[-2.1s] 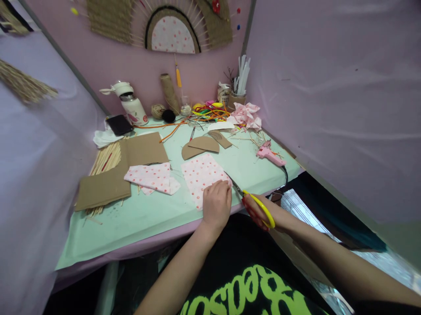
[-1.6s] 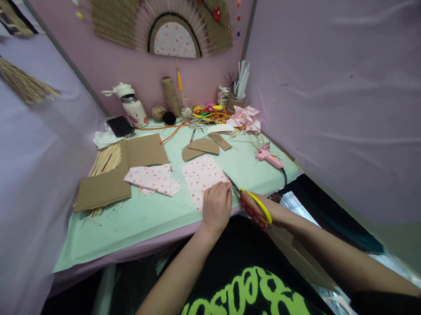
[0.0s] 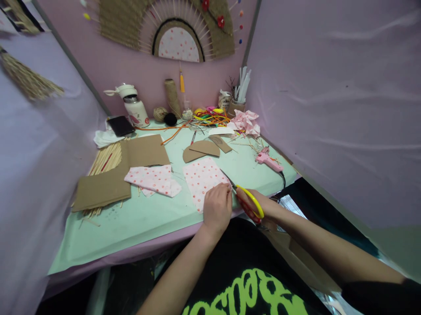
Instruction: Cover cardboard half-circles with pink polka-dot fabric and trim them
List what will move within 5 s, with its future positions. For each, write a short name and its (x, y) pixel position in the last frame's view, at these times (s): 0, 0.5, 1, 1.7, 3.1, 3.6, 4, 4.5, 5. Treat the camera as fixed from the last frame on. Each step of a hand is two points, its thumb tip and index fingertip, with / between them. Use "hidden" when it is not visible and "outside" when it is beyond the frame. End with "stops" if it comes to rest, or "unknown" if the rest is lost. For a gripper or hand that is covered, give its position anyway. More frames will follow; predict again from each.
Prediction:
scissors with red and yellow handles: (239, 192) (238, 191) (237, 191) (236, 189) hidden (244, 168) (240, 170) stops
rectangular pink polka-dot fabric: (204, 180) (204, 180) (204, 181) (205, 181) (206, 179) (206, 180) (216, 184) (221, 197) (212, 193)
irregular pink polka-dot fabric: (153, 179) (153, 179) (153, 179) (153, 179) (153, 179) (153, 179) (153, 179) (153, 179) (137, 181)
left hand: (229, 192)/(233, 191) (230, 192)/(233, 191) (229, 192)/(233, 191) (230, 191)/(232, 191) (228, 192)/(231, 191) (228, 192)/(231, 190) (229, 197)/(234, 196) (189, 178)/(188, 175) (176, 189)/(170, 183)

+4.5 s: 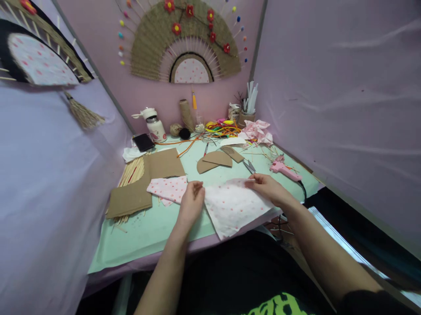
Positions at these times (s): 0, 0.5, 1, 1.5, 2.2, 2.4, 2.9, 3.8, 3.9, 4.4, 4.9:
rectangular pink polka-dot fabric: (236, 207) (226, 203) (234, 184) (222, 183) (222, 188) (230, 219) (221, 183) (232, 174) stops
irregular pink polka-dot fabric: (168, 189) (158, 191) (159, 194) (159, 194) (159, 194) (159, 194) (159, 194) (186, 194) (204, 198) (225, 213) (234, 206)
left hand: (204, 188)/(203, 185) (192, 199)/(187, 192) (205, 186)/(194, 170) (221, 182)/(223, 181) (222, 189)/(224, 185) (221, 214)/(225, 207) (195, 174)/(196, 168) (169, 173)/(179, 168) (186, 177)/(199, 173) (200, 189)/(226, 191) (225, 222)/(229, 208)
right hand: (245, 183)/(249, 185) (232, 177)/(233, 180) (231, 163)/(231, 164) (214, 153)/(216, 153) (242, 169)/(242, 172) (235, 176)/(228, 182) (239, 169)/(244, 168) (235, 186)/(238, 173) (231, 190)/(230, 178) (236, 181)/(237, 180) (250, 176)/(250, 175)

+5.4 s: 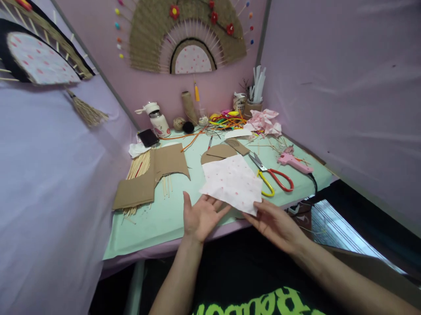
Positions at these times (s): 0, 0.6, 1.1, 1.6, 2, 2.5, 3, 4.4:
irregular pink polka-dot fabric: (233, 186) (229, 205) (228, 207) (228, 207) (214, 196) (215, 186) (215, 191) (215, 193)
left hand: (190, 188)/(212, 186) (226, 208)/(231, 205) (220, 203)/(227, 193) (214, 205)/(222, 193) (201, 191)/(207, 178) (211, 191)/(210, 182) (208, 195)/(212, 187) (208, 198)/(212, 189)
right hand: (252, 202)/(255, 197) (231, 243)/(230, 247) (252, 209)/(247, 207) (273, 183)/(275, 187) (267, 184)/(275, 181) (266, 181)/(269, 175) (236, 198)/(235, 198) (216, 169)/(214, 170)

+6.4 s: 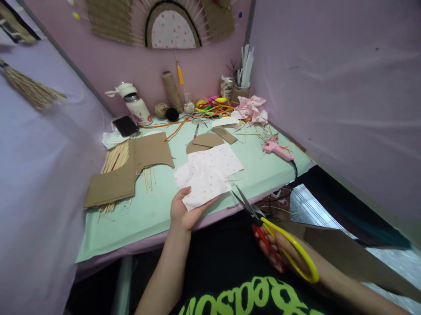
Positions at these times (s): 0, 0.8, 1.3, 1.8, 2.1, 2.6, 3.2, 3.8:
scissors with red and yellow handles: (262, 225) (251, 216) (251, 217) (251, 218) (251, 218) (250, 218) (244, 209) (244, 209)
right hand: (271, 232)/(260, 240) (251, 216)/(248, 228) (250, 215)/(248, 228) (250, 216)/(248, 228) (248, 216)/(248, 228) (251, 213)/(246, 229) (244, 203)/(242, 222) (243, 205)/(241, 220)

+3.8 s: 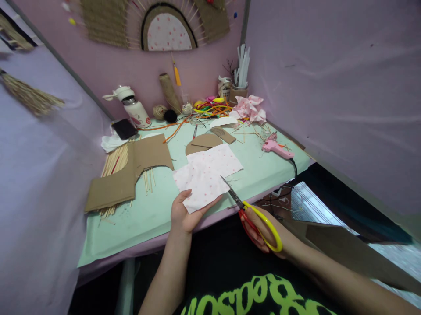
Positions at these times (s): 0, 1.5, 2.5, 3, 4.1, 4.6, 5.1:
scissors with red and yellow handles: (244, 209) (240, 202) (239, 201) (236, 196) (235, 194) (234, 191) (233, 190)
right hand: (243, 205)/(241, 220) (238, 194)/(244, 218) (238, 192)/(243, 218) (232, 187)/(244, 216) (231, 187)/(241, 213) (227, 180)/(238, 205) (226, 180)/(237, 204)

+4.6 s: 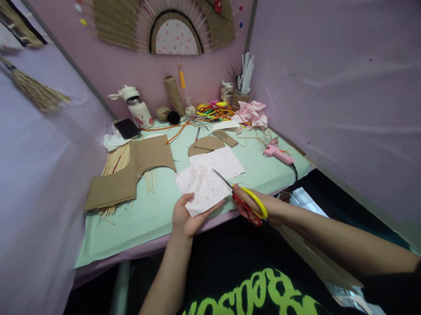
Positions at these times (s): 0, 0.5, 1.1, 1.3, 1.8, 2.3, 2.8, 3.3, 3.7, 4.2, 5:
scissors with red and yellow handles: (237, 193) (236, 193) (235, 192) (235, 192) (237, 192) (234, 190) (233, 188) stops
right hand: (230, 183)/(241, 208) (230, 182)/(240, 207) (228, 182)/(240, 206) (226, 184)/(240, 208) (230, 180)/(240, 207) (227, 177)/(241, 208) (225, 177)/(239, 205) (225, 178)/(241, 205) (226, 175)/(239, 206) (224, 174)/(237, 204) (222, 175)/(238, 202)

